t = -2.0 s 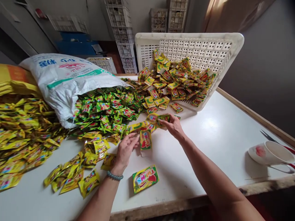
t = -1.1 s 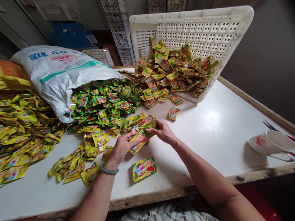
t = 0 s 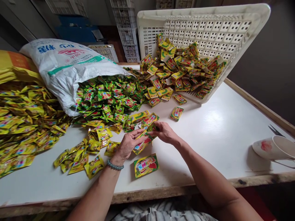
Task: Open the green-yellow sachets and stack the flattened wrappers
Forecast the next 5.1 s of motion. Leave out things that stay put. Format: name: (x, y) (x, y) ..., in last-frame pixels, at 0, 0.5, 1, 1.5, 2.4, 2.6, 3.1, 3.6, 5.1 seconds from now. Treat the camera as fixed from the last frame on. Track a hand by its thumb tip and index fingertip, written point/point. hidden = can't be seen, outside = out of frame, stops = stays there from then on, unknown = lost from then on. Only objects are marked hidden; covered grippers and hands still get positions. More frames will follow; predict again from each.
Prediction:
green-yellow candy carton: (142, 143) (143, 139) (141, 140) (138, 143) (141, 141) (142, 139) (139, 138) (138, 138) (139, 142)
left hand: (148, 139)/(146, 130) (146, 135)/(145, 126) (145, 137)/(144, 127) (145, 137)/(143, 128) (142, 132)/(136, 125) (141, 131)/(139, 127) (139, 131)/(138, 125) (138, 130)/(138, 125) (140, 133)/(136, 128)
right hand: (147, 132)/(155, 132) (148, 127)/(153, 126) (147, 128)/(153, 129) (144, 132)/(145, 137) (143, 130)/(145, 122) (145, 127)/(148, 122) (141, 132)/(141, 126) (141, 132)/(145, 129) (144, 132)/(142, 131)

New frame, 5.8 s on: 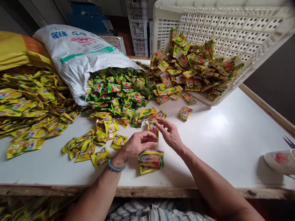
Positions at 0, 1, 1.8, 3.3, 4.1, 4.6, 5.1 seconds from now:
green-yellow candy carton: (151, 159) (157, 164) stops
green-yellow candy carton: (153, 130) (153, 130) (153, 130) (148, 132) (148, 138) stops
yellow sachet: (119, 142) (116, 144) (152, 127) (168, 121) (160, 122) hidden hidden
green sachet: (136, 122) (136, 125) (157, 131) (172, 118) (163, 121) (159, 124) hidden
left hand: (154, 140)/(153, 136) (119, 140)/(114, 142) (157, 126)/(155, 126) (154, 133)/(151, 129) (157, 136)/(155, 129) (153, 134)/(152, 129) (155, 134)/(153, 128)
right hand: (156, 124)/(152, 120) (143, 121)/(141, 123) (158, 127)/(157, 126) (168, 118)/(170, 120) (159, 123)/(161, 124) (155, 128)/(157, 125) (154, 126)/(153, 131)

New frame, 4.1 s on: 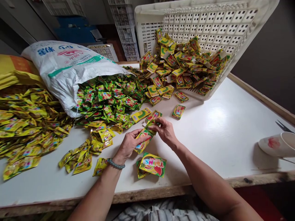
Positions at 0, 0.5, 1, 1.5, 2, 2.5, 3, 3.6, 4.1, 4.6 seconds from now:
green-yellow candy carton: (143, 141) (141, 141) (143, 141) (139, 140) (138, 141) (139, 142) (139, 142) (137, 142) (146, 157) (148, 157)
left hand: (150, 137)/(149, 131) (146, 136)/(146, 131) (148, 136)/(146, 130) (143, 133)/(139, 126) (139, 131)/(133, 127) (141, 133)/(136, 128) (141, 133)/(136, 129) (140, 130)/(136, 128) (152, 146)/(151, 139) (105, 167)/(107, 155)
right hand: (151, 124)/(154, 125) (148, 130)/(149, 127) (146, 128)/(147, 133) (144, 130)/(143, 132) (145, 127)/(139, 131) (143, 132)/(141, 132) (145, 131)/(142, 131) (142, 135)/(141, 132) (153, 120)/(151, 120) (132, 127)/(127, 129)

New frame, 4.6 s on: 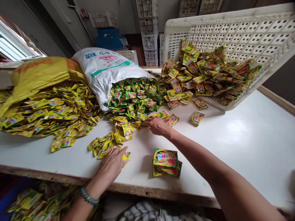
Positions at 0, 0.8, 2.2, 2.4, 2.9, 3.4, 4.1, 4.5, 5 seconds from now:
green-yellow candy carton: (171, 120) (171, 120) hidden (167, 126) (158, 126) (160, 135) (160, 134) (160, 134) (160, 131)
yellow sachet: (125, 157) (164, 126) (187, 124) (179, 131) (177, 126) hidden hidden hidden hidden
green sachet: (145, 123) (173, 127) (185, 121) (176, 128) (177, 124) (175, 126) (172, 125) hidden hidden
left hand: (123, 158)/(126, 148) (161, 122)/(155, 120) unknown
right hand: (151, 126)/(146, 127) (173, 123)/(173, 121) (181, 120)/(183, 122) (173, 128)/(177, 129) (174, 123)/(174, 124) (173, 126)/(174, 126) (169, 126)/(171, 125) (170, 127)/(169, 122) (171, 123)/(171, 121)

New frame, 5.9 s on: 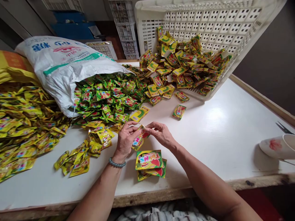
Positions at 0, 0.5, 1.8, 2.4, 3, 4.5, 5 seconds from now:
green-yellow candy carton: (140, 139) (141, 140) (138, 144) (150, 168) stops
yellow sachet: hidden hidden hidden (117, 128) (113, 128) (130, 125) (139, 134)
green sachet: hidden hidden hidden hidden (123, 119) (150, 137) (146, 134)
left hand: (143, 130)/(136, 124) (145, 132)/(140, 126) (143, 133)/(140, 130) (116, 130)/(118, 125) (110, 125)/(111, 125) (138, 124)/(134, 123) (146, 130)/(143, 129)
right hand: (145, 129)/(145, 131) (147, 131)/(147, 131) (150, 123)/(146, 130) (126, 118)/(132, 121) (122, 121)/(123, 116) (149, 136)/(153, 136) (144, 133)/(152, 126)

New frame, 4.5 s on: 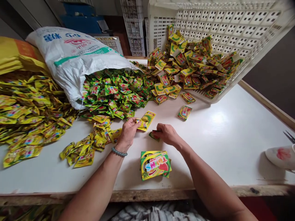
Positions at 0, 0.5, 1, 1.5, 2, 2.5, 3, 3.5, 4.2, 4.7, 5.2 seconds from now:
green-yellow candy carton: (146, 121) (146, 121) (148, 118) (145, 121) (149, 130) (148, 131) (145, 126) (145, 133) (146, 134) (141, 133) (160, 163)
yellow sachet: (137, 122) (146, 131) (154, 127) (162, 120) (161, 124) hidden hidden hidden hidden hidden hidden
green sachet: (155, 135) (152, 132) (158, 124) (165, 117) (164, 122) (156, 123) hidden hidden hidden hidden hidden
left hand: (145, 121)/(140, 119) (154, 127)/(149, 126) (151, 120)/(148, 120) (148, 123)/(148, 118) (152, 129)/(152, 126) (154, 129)/(152, 125) (147, 120)/(140, 113) (150, 125)/(145, 119) (150, 127)/(144, 121) (145, 121)/(139, 120) (169, 156)/(165, 141)
right hand: (153, 134)/(158, 135) (150, 131)/(158, 124) (151, 123)/(152, 125) (161, 117)/(162, 118) (158, 124)/(159, 124) (155, 121)/(154, 125) (153, 121)/(153, 118) (150, 124)/(151, 125) (152, 125)/(150, 126) (148, 128)/(144, 121) (166, 114)/(158, 117)

